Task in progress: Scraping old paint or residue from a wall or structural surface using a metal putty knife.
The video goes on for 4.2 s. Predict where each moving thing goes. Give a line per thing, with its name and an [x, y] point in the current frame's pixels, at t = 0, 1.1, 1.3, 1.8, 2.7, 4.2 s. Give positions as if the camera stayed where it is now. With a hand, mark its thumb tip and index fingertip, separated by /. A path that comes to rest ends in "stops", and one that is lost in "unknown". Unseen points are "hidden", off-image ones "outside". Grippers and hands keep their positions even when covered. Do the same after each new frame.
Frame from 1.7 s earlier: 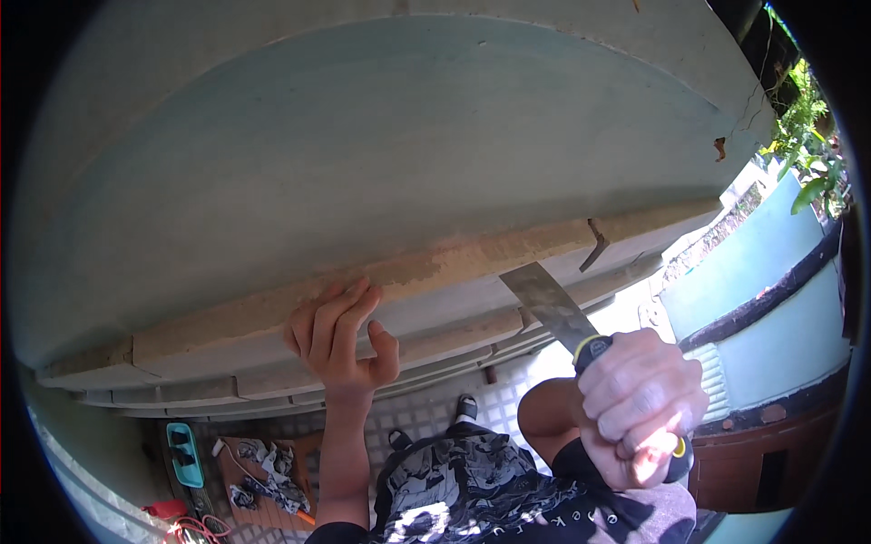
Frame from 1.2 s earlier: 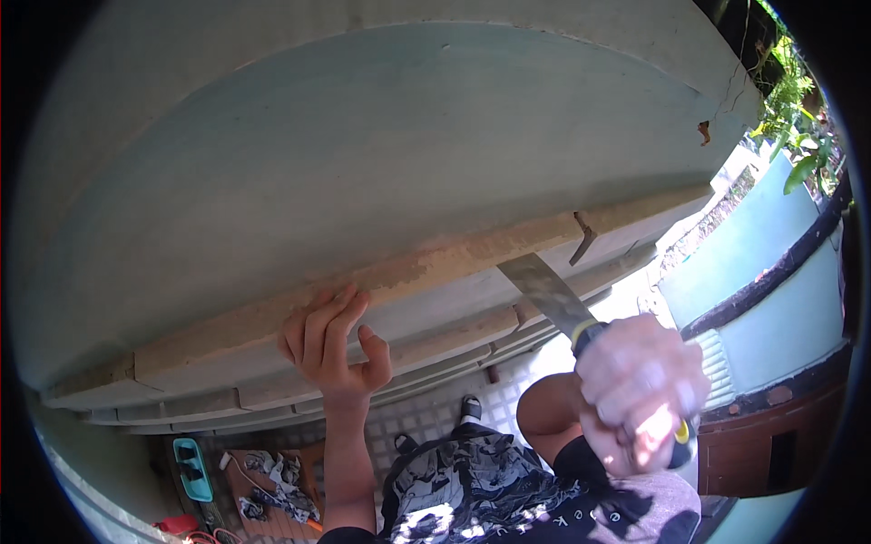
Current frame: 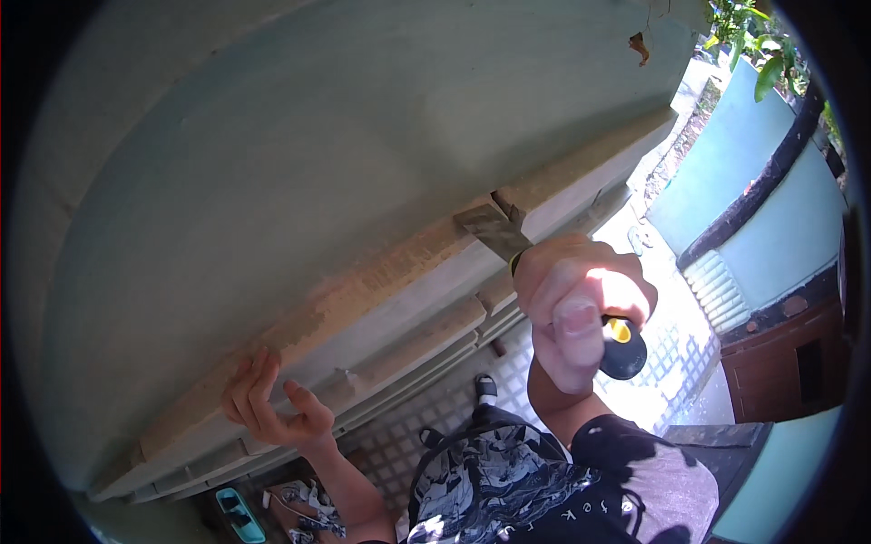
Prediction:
putty knife with black and yellow handle: [523, 260] [539, 331] [488, 331] [442, 325] [491, 383] [378, 357]
left hand: [284, 382]/[271, 357] [290, 380]/[281, 365] [291, 376]/[281, 362] [297, 375]/[287, 359] [303, 374]/[291, 357] [305, 373]/[292, 358]
right hand: [570, 299]/[571, 327] [598, 425]/[596, 398] [559, 424]/[577, 410] [509, 407]/[535, 411] [529, 499]/[551, 461] [406, 467]/[464, 447]

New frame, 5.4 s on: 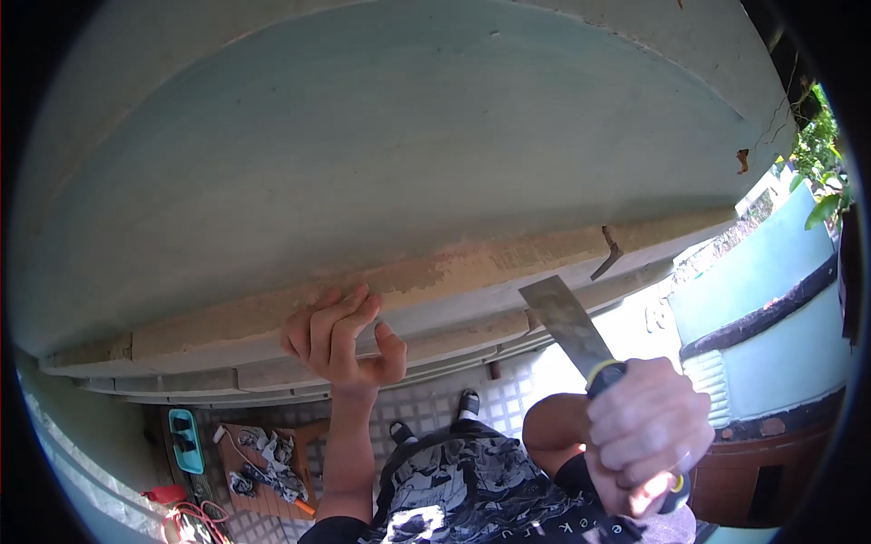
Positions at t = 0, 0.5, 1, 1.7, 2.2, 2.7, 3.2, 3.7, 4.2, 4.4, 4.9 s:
putty knife with black and yellow handle: [606, 377] [610, 392] [594, 375] [656, 380] [671, 340] [627, 290] [589, 313] [499, 319] [502, 378] [479, 356] [489, 369]
left hand: [379, 324]/[375, 301] [381, 322]/[379, 302] [381, 320]/[381, 297] [515, 280]/[516, 260] [296, 350]/[259, 333] [230, 327]/[232, 303] [230, 324]/[236, 308] [234, 326]/[239, 311] [240, 333]/[245, 319] [243, 325]/[250, 311] [244, 329]/[253, 315]
right hand: [627, 462]/[620, 463] [605, 481]/[618, 473] [623, 445]/[609, 446] [691, 454]/[694, 419] [720, 393]/[737, 353] [735, 363]/[707, 314] [719, 423]/[699, 334] [590, 510]/[527, 436] [581, 519]/[551, 482] [573, 497]/[557, 461] [554, 490]/[551, 460]

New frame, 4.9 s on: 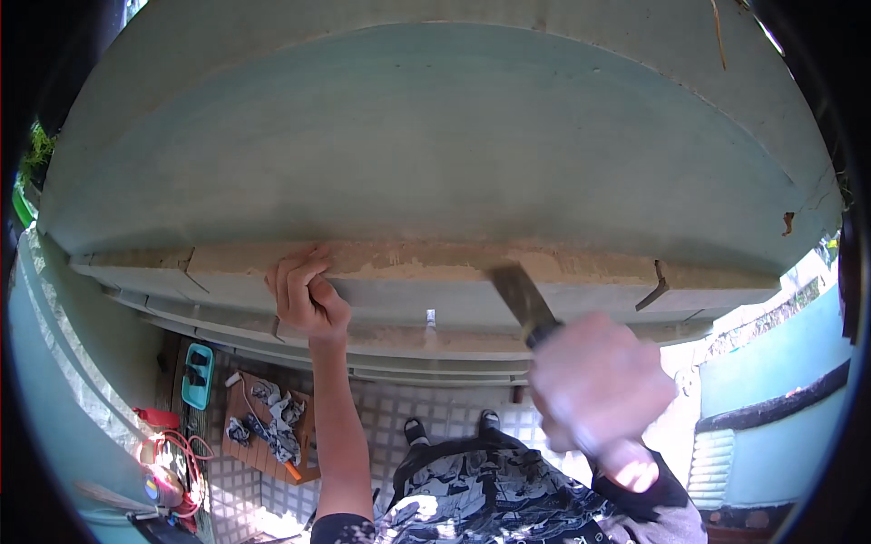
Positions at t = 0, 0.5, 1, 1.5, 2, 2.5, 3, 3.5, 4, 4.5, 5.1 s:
putty knife with black and yellow handle: [543, 333] [547, 322] [592, 341] [589, 342] [580, 333] [582, 340] [628, 349] [649, 342] [646, 335] [647, 331] [641, 318]
right hand: [578, 449]/[574, 437] [578, 471]/[549, 420] [720, 467]/[666, 438] [706, 473]/[663, 442] [686, 477]/[637, 431] [657, 475]/[615, 420] [681, 464]/[663, 437] [728, 454]/[691, 420] [731, 437]/[692, 404] [732, 443]/[688, 407] [727, 414]/[663, 394]

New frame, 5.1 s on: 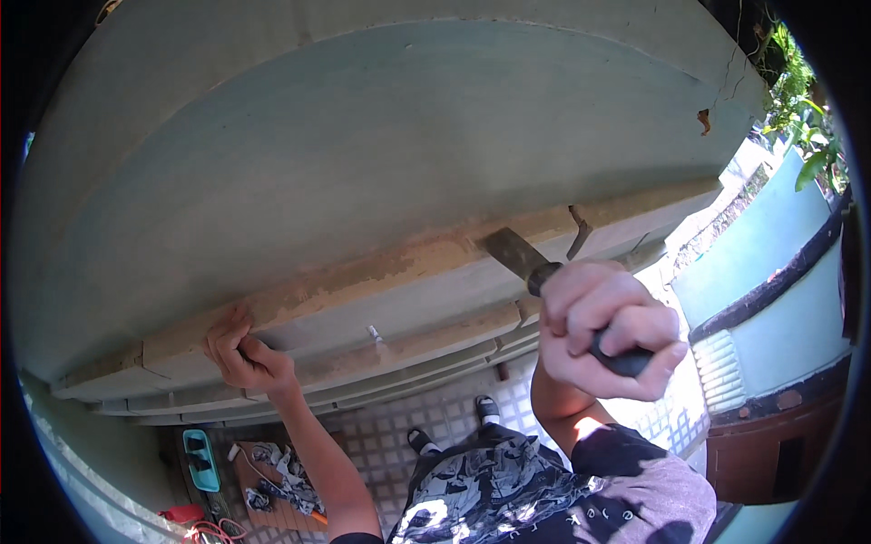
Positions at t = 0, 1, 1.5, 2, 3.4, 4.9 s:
putty knife with black and yellow handle: [544, 277] [553, 287] [540, 275] [553, 296] [524, 276] [538, 283]
right hand: [681, 349]/[602, 346] [703, 357]/[610, 349] [686, 343]/[605, 331] [703, 388]/[626, 369] [708, 384]/[605, 375] [704, 363]/[607, 357]

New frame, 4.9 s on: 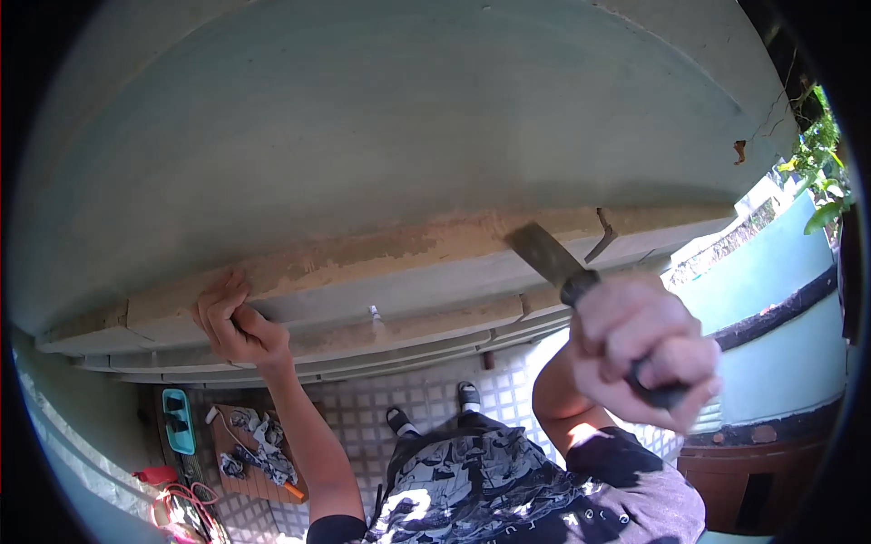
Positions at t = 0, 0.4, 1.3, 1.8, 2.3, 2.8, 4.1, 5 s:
putty knife with black and yellow handle: [580, 287] [593, 300] [586, 294] [585, 279] [576, 278] [580, 295] [609, 288] [685, 329]
left hand: [235, 303]/[244, 290] [234, 303]/[244, 291] [237, 304]/[244, 288] [237, 302]/[246, 289] [237, 303]/[246, 290] [237, 305]/[244, 292] [233, 303]/[241, 290] [451, 281]/[427, 239]
right hand: [727, 392]/[639, 373] [731, 393]/[640, 380] [718, 393]/[622, 368] [715, 410]/[620, 375] [715, 417]/[620, 385] [699, 415]/[623, 385] [705, 407]/[631, 384] [739, 404]/[715, 384]

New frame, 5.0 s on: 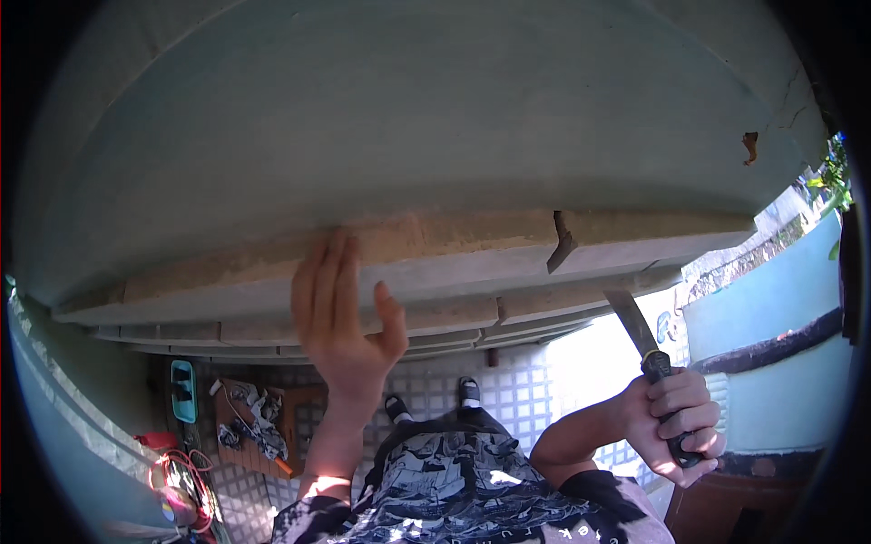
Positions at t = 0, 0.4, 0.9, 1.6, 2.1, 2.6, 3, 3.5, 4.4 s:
putty knife with black and yellow handle: [656, 364] [697, 360] [679, 333] [628, 384] [423, 350] [343, 417] [275, 373] [320, 408] [412, 320]
left hand: [373, 286]/[350, 244] [566, 278]/[544, 229] [586, 328]/[600, 295] [329, 351]/[319, 329] [334, 347]/[329, 328] [338, 347]/[332, 331] [341, 348]/[335, 332] [340, 347]/[332, 332] [337, 349]/[321, 331]
right hand: [705, 469]/[680, 439] [739, 439]/[717, 419] [735, 408]/[716, 387] [715, 499]/[677, 480] [483, 513]/[474, 480] [308, 532]/[340, 522] [259, 466]/[268, 466] [292, 484]/[331, 500] [411, 416]/[567, 372]

